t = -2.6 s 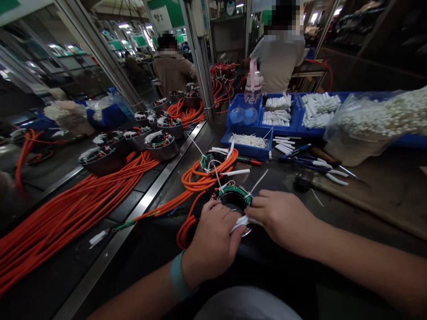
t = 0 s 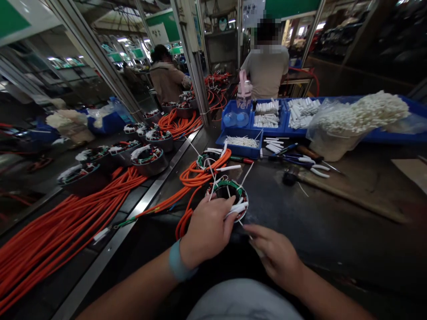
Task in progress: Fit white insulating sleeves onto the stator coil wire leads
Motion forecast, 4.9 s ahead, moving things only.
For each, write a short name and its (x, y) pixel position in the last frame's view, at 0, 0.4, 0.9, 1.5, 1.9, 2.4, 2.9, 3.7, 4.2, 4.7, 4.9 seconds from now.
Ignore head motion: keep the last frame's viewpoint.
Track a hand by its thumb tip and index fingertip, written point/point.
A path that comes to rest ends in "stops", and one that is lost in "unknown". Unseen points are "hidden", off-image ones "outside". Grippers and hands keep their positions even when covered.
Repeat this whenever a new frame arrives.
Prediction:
stator coil with white sleeves and orange cable: (228, 201) (227, 201) (227, 201) (227, 201) (224, 199) (225, 198) (230, 194) (255, 199) (254, 198) (252, 196) (250, 194)
wooden-handled mallet: (330, 191) (330, 191) (330, 191) (330, 191) (330, 191) (330, 191) (330, 191) (356, 209) (332, 204) (306, 198) (295, 195)
white zip tie: (244, 228) (244, 217) (243, 214) (243, 209) (233, 196) (236, 197) (247, 193) (263, 188) (261, 186) (260, 183) (257, 180)
left hand: (234, 214)/(239, 197) (235, 215)/(245, 208) (234, 215)/(246, 208) (235, 215)/(246, 207) (235, 216)/(237, 211) (234, 216)/(230, 218) (241, 207)/(243, 209) (259, 229)/(258, 211) (257, 224)/(259, 207) (262, 216)/(256, 212) (261, 214)/(255, 212)
right hand: (261, 248)/(249, 245) (247, 228)/(252, 220) (240, 226)/(250, 217) (241, 215)/(246, 217) (235, 196)/(242, 201) (239, 207)/(240, 211) (236, 192)/(241, 196) (349, 219)/(334, 209) unknown

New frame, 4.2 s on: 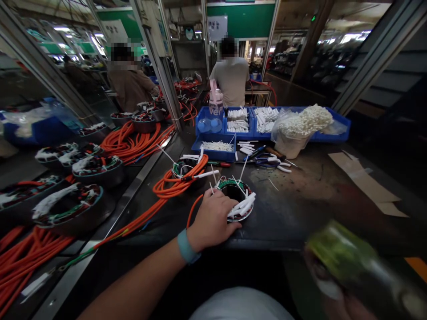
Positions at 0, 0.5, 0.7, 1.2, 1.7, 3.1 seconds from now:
wooden-handled mallet: (296, 193) (277, 192) (268, 191) (285, 188) (301, 194) (301, 194)
left hand: (240, 225)/(239, 208) (243, 215)/(237, 213) (242, 214)/(236, 214) (243, 217)/(241, 204) (244, 216)/(241, 209) (241, 213)/(245, 206)

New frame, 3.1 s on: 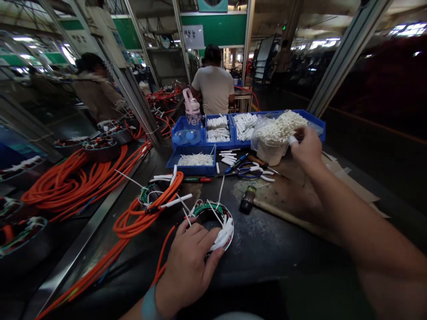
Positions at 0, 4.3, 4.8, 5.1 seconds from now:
white zip tie: hidden (247, 285) (228, 259) (230, 262)
left hand: (220, 248)/(225, 237) (216, 255)/(218, 226) (218, 255)/(227, 242) (217, 258)/(227, 242)
right hand: (289, 142)/(288, 135) outside (230, 268)/(234, 259) (237, 273)/(240, 265)

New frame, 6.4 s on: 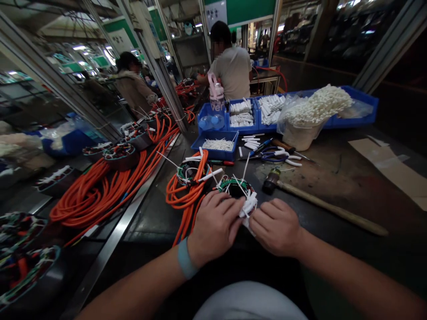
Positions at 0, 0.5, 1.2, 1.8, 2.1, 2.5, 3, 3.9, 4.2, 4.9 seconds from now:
stator coil with white sleeves and orange cable: (236, 200) (232, 199) (236, 202) (235, 204) (239, 209) (239, 199) (240, 205) (242, 213) stops
white zip tie: (240, 186) (236, 183) (243, 193) (242, 195) (245, 201) (245, 201) (248, 203) (252, 208) (251, 207) (250, 204)
white zip tie: (247, 213) (239, 204) (237, 197) (235, 200) (236, 205) (238, 204) hidden hidden hidden hidden
white zip tie: hidden hidden hidden hidden hidden hidden hidden (246, 158) (242, 157) (237, 181)
left hand: (240, 218)/(246, 206) (251, 223)/(239, 212) (239, 220)/(238, 196) (226, 187)/(234, 179) (228, 189)/(241, 184) (232, 199)/(240, 189) unknown
right hand: (248, 220)/(252, 222) (243, 203)/(244, 206) (261, 187)/(253, 185) (256, 208)/(249, 189) (271, 178)/(262, 173) (300, 83)/(304, 84) unknown

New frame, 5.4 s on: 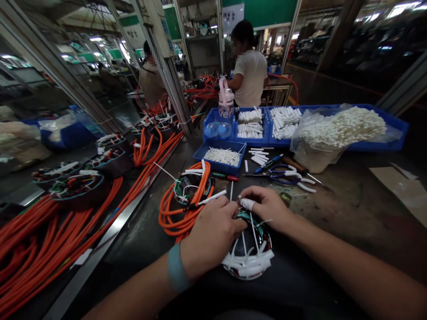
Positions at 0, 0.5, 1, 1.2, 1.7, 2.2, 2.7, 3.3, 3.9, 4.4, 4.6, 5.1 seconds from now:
white zip tie: (238, 210) (240, 209) (238, 203) (240, 204) (240, 202) (246, 202) (237, 193) (242, 197) (241, 194) (242, 195) (240, 195) (243, 189)
blue-handled scissors: (282, 176) (282, 176) (282, 176) (282, 176) (282, 176) (282, 176) (282, 176) (282, 176) (272, 173) (334, 272) (303, 259) (310, 240)
left hand: (240, 227)/(239, 231) (239, 214)/(241, 220) (238, 206)/(238, 210) (240, 207)/(237, 205) (238, 213)/(237, 203) (241, 217)/(244, 205) (236, 217)/(239, 216) (243, 282)/(251, 243) (243, 275)/(244, 235) (263, 244)/(264, 244) (260, 239)/(262, 238) (267, 223)/(272, 194)
right hand: (243, 203)/(239, 200) (245, 203)/(240, 201) (249, 212)/(238, 210) (247, 207)/(241, 207) (240, 188)/(245, 194) (251, 188)/(255, 196) (237, 197)/(247, 204) (311, 215)/(296, 206) (284, 173)/(270, 164) (335, 261)/(305, 243) (315, 254)/(290, 243) (320, 241)/(300, 227)

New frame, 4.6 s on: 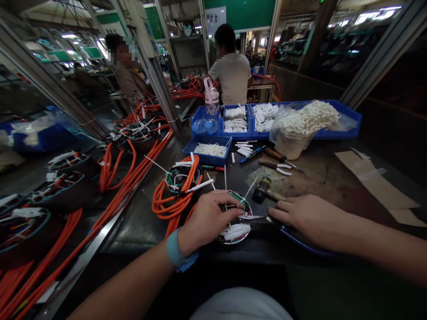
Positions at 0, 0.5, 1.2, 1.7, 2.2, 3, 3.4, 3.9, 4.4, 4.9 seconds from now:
blue-handled scissors: (277, 222) (283, 209) (258, 197) (253, 193) (253, 203) (255, 223) (248, 218) (304, 192) (299, 176) (315, 184)
bunch of white zip tie offcuts: hidden (244, 188) (232, 176) (217, 187) (205, 195) (210, 220) (194, 223) (182, 174) (221, 148) hidden
left hand: (243, 211)/(244, 210) (247, 196)/(251, 174) (231, 183)/(235, 180) (211, 188)/(215, 190) (209, 200)/(213, 192) (221, 217)/(221, 222) (202, 218)/(202, 226) (186, 166)/(190, 170) (226, 160)/(222, 160) (250, 214)/(242, 226)
right hand: (288, 220)/(269, 215) (293, 211)/(278, 203) (264, 195)/(253, 189) (267, 189)/(254, 187) unknown

